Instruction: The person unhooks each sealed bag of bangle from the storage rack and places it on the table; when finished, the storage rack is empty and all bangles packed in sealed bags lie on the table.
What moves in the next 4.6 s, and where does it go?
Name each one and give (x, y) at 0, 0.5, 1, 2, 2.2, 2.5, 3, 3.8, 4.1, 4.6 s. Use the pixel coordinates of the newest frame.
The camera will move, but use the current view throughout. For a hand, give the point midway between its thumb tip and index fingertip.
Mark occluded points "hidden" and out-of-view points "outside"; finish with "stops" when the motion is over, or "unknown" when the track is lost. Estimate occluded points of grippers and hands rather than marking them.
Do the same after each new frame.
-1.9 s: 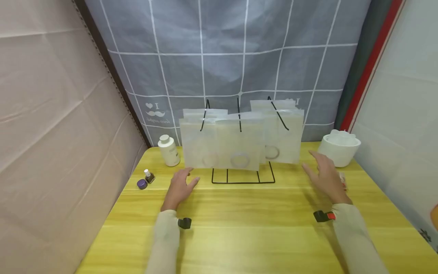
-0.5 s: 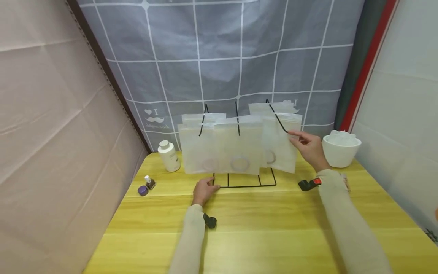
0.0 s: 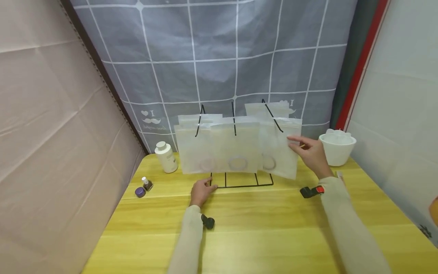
sealed bag with brown bangle: (276, 147) (282, 155) (297, 164) (351, 233) (352, 233) (351, 234) (357, 228) stops
sealed bag with pale green bangle: (267, 110) (267, 110) (267, 110) (267, 110) (267, 110) (267, 110) (267, 110) (268, 127) (270, 129) (271, 137)
right hand: (291, 142) (299, 149) (314, 158) (361, 218) (361, 217) (361, 215) (330, 169) (279, 123) (280, 123) (284, 130)

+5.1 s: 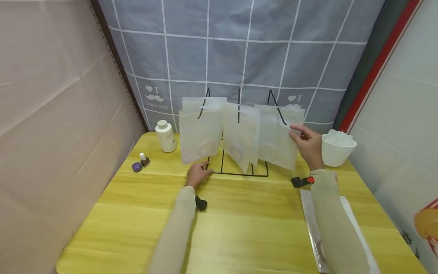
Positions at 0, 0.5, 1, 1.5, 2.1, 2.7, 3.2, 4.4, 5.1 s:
sealed bag with pale green bangle: (277, 136) (282, 145) (289, 154) (301, 160) (314, 179) (307, 225) (302, 226) (301, 232) (301, 232)
right hand: (293, 129) (296, 136) (302, 142) (311, 150) (316, 172) (311, 203) (307, 206) (281, 172) (248, 144)

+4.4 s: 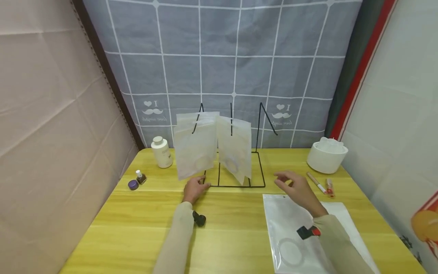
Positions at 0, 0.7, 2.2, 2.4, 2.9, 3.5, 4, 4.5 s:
sealed bag with blue-gray bangle: (233, 150) (233, 150) (236, 164) (240, 163) (249, 192) (260, 226) (257, 227) (257, 228)
right hand: (276, 180) (242, 154) (250, 156) (252, 157) (269, 183) (271, 206) (268, 209) (273, 204)

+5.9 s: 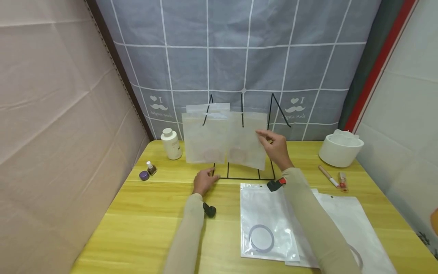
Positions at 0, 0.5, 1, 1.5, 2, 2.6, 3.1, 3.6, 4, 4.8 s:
sealed bag with gray-pink bangle: (246, 140) (250, 147) (257, 155) (256, 200) (230, 216) stops
left hand: (217, 173) (217, 173) (216, 172) (216, 172) (216, 173) (216, 173) (215, 173) (203, 163) (185, 134) (190, 134)
right hand: (258, 133) (262, 141) (270, 150) (263, 183) (244, 204) (271, 178) stops

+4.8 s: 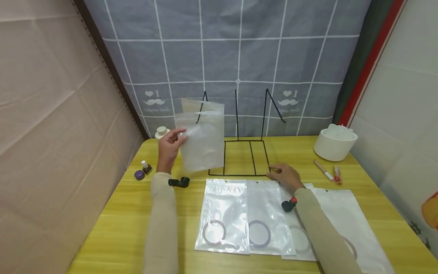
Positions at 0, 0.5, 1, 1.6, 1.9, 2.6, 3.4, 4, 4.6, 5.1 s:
sealed bag with pink bangle: (201, 142) (196, 149) (194, 159) (192, 210) (193, 212) (196, 217) stops
sealed bag with lavender bangle: (203, 106) (203, 106) (203, 106) (203, 106) (203, 106) (203, 106) (219, 119) (244, 138) (254, 162) (270, 186)
left hand: (185, 132) (179, 138) (178, 147) (181, 189) (179, 198) (179, 187) (186, 118) (190, 121) (187, 134) (181, 146)

